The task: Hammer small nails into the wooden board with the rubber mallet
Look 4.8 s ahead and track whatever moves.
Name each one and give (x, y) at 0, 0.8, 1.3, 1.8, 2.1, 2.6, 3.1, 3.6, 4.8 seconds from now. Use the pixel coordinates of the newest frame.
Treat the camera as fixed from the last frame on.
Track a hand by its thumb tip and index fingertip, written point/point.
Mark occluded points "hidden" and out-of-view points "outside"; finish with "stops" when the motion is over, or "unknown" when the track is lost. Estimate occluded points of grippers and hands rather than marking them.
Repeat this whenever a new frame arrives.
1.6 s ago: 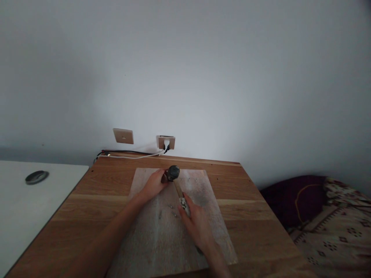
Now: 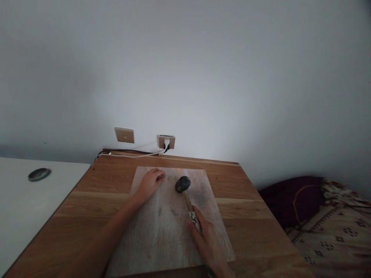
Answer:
black rubber mallet with wooden handle: (190, 205) (175, 193) (186, 198) (187, 207) (182, 205) (170, 190) (181, 204) (179, 202) hidden
left hand: (162, 178)/(165, 178) (161, 180)/(165, 170) (164, 193)/(168, 190) (166, 195)/(171, 194) (157, 177)/(161, 177) (153, 180)/(157, 172) (159, 209)/(161, 204) (151, 178)/(153, 178) (147, 165)/(149, 161)
right hand: (191, 220)/(189, 207) (175, 204)/(174, 193) (184, 208)/(184, 197) (188, 221)/(186, 208) (182, 218)/(181, 205) (170, 201)/(169, 190) (180, 217)/(179, 204) (177, 215)/(177, 202) unknown

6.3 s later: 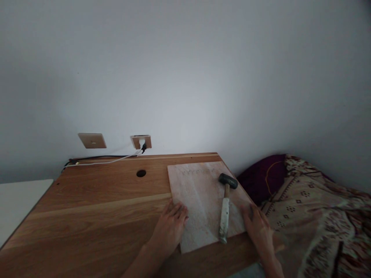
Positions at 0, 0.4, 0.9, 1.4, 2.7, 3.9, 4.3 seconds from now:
square pale wooden board: (203, 199) (160, 207) (153, 208) stops
bunch of small metal nails: (192, 171) (192, 171) (192, 171) (149, 176) (150, 175) (153, 178) (154, 185)
left hand: (183, 218)/(188, 211) (121, 223)/(129, 210) (129, 180)/(135, 176) (131, 170)/(132, 172) (144, 176)/(144, 178) (153, 168)/(155, 170) (153, 175)/(156, 181)
right hand: (245, 210)/(247, 204) (212, 214)/(211, 212) (175, 169)/(177, 171) (171, 170)/(169, 173) (154, 169)/(156, 172) (150, 166)/(152, 173) (158, 169)/(155, 173)

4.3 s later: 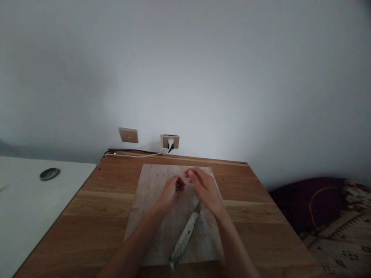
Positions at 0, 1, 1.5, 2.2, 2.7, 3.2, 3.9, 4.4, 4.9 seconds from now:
black rubber mallet with wooden handle: (194, 215) (194, 215) (194, 215) (194, 215) (203, 225) (228, 227) (226, 226) (226, 226) (220, 204)
square pale wooden board: (176, 208) (151, 201) (130, 202) (178, 213) (184, 215) stops
bunch of small metal nails: (179, 185) (153, 190) (153, 190) (153, 190) hidden hidden hidden hidden hidden
left hand: (179, 176)/(182, 182) (108, 231)/(111, 213) (60, 234)/(77, 220) (130, 222)/(133, 216) (180, 199)/(184, 196) (193, 199)/(194, 199) (205, 183)/(209, 183) (205, 184)/(209, 184) (205, 184)/(210, 176)
right hand: (189, 171)/(185, 175) (195, 223)/(195, 208) (168, 229)/(166, 211) (226, 230)/(225, 222) (202, 229)/(199, 221) (228, 235)/(231, 218) (231, 236)/(229, 220) (231, 237)/(229, 220) (224, 210)/(221, 195)

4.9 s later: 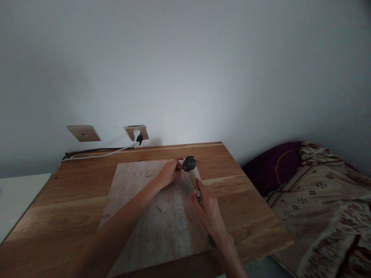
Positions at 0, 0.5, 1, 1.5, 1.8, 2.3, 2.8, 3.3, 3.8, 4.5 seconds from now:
black rubber mallet with wooden handle: (195, 186) (198, 190) (200, 195) (198, 194) (185, 186) (195, 195) (195, 199) (195, 198) (189, 194) (185, 199)
left hand: (180, 171)/(184, 162) (146, 178)/(153, 178) (173, 170)/(176, 170) (174, 171)/(177, 170) (166, 174)/(173, 165) (157, 189)/(159, 190) (160, 187)/(163, 188) (166, 170)/(169, 170) (166, 172)/(170, 166) (149, 184)/(152, 185)
right hand: (195, 192)/(194, 179) (196, 196)/(197, 184) (199, 202)/(199, 189) (197, 200)/(197, 187) (186, 193)/(184, 179) (192, 202)/(192, 188) (194, 206)/(194, 193) (194, 206)/(194, 192) (188, 202)/(187, 187) (185, 206)/(184, 192)

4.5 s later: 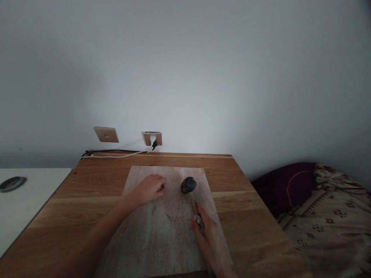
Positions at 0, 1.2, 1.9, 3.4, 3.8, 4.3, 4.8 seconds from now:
black rubber mallet with wooden handle: (195, 208) (190, 199) (188, 201) (191, 209) (190, 209) (178, 193) (176, 193)
left hand: (160, 189)/(163, 190) (170, 177)/(175, 173) (155, 196)/(157, 197) (160, 177)/(164, 181) (164, 177)/(168, 177) (163, 178)/(167, 171) (153, 198)/(153, 194)
right hand: (195, 216)/(194, 201) (190, 207)/(189, 193) (187, 209)/(186, 194) (192, 219)/(191, 204) (190, 218)/(189, 202) (177, 200)/(176, 185) (175, 202)/(174, 187)

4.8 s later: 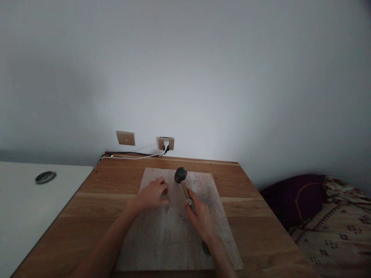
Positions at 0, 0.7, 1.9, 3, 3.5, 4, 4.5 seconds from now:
black rubber mallet with wooden handle: (187, 195) (200, 212) (182, 195) (194, 210) stops
left hand: (165, 198)/(165, 195) (168, 180)/(169, 183) (164, 191)/(164, 189) (163, 179)/(163, 182) (165, 177)/(169, 178) stops
right hand: (187, 202)/(185, 189) (200, 219)/(199, 207) (182, 202)/(180, 188) (192, 219)/(193, 204) stops

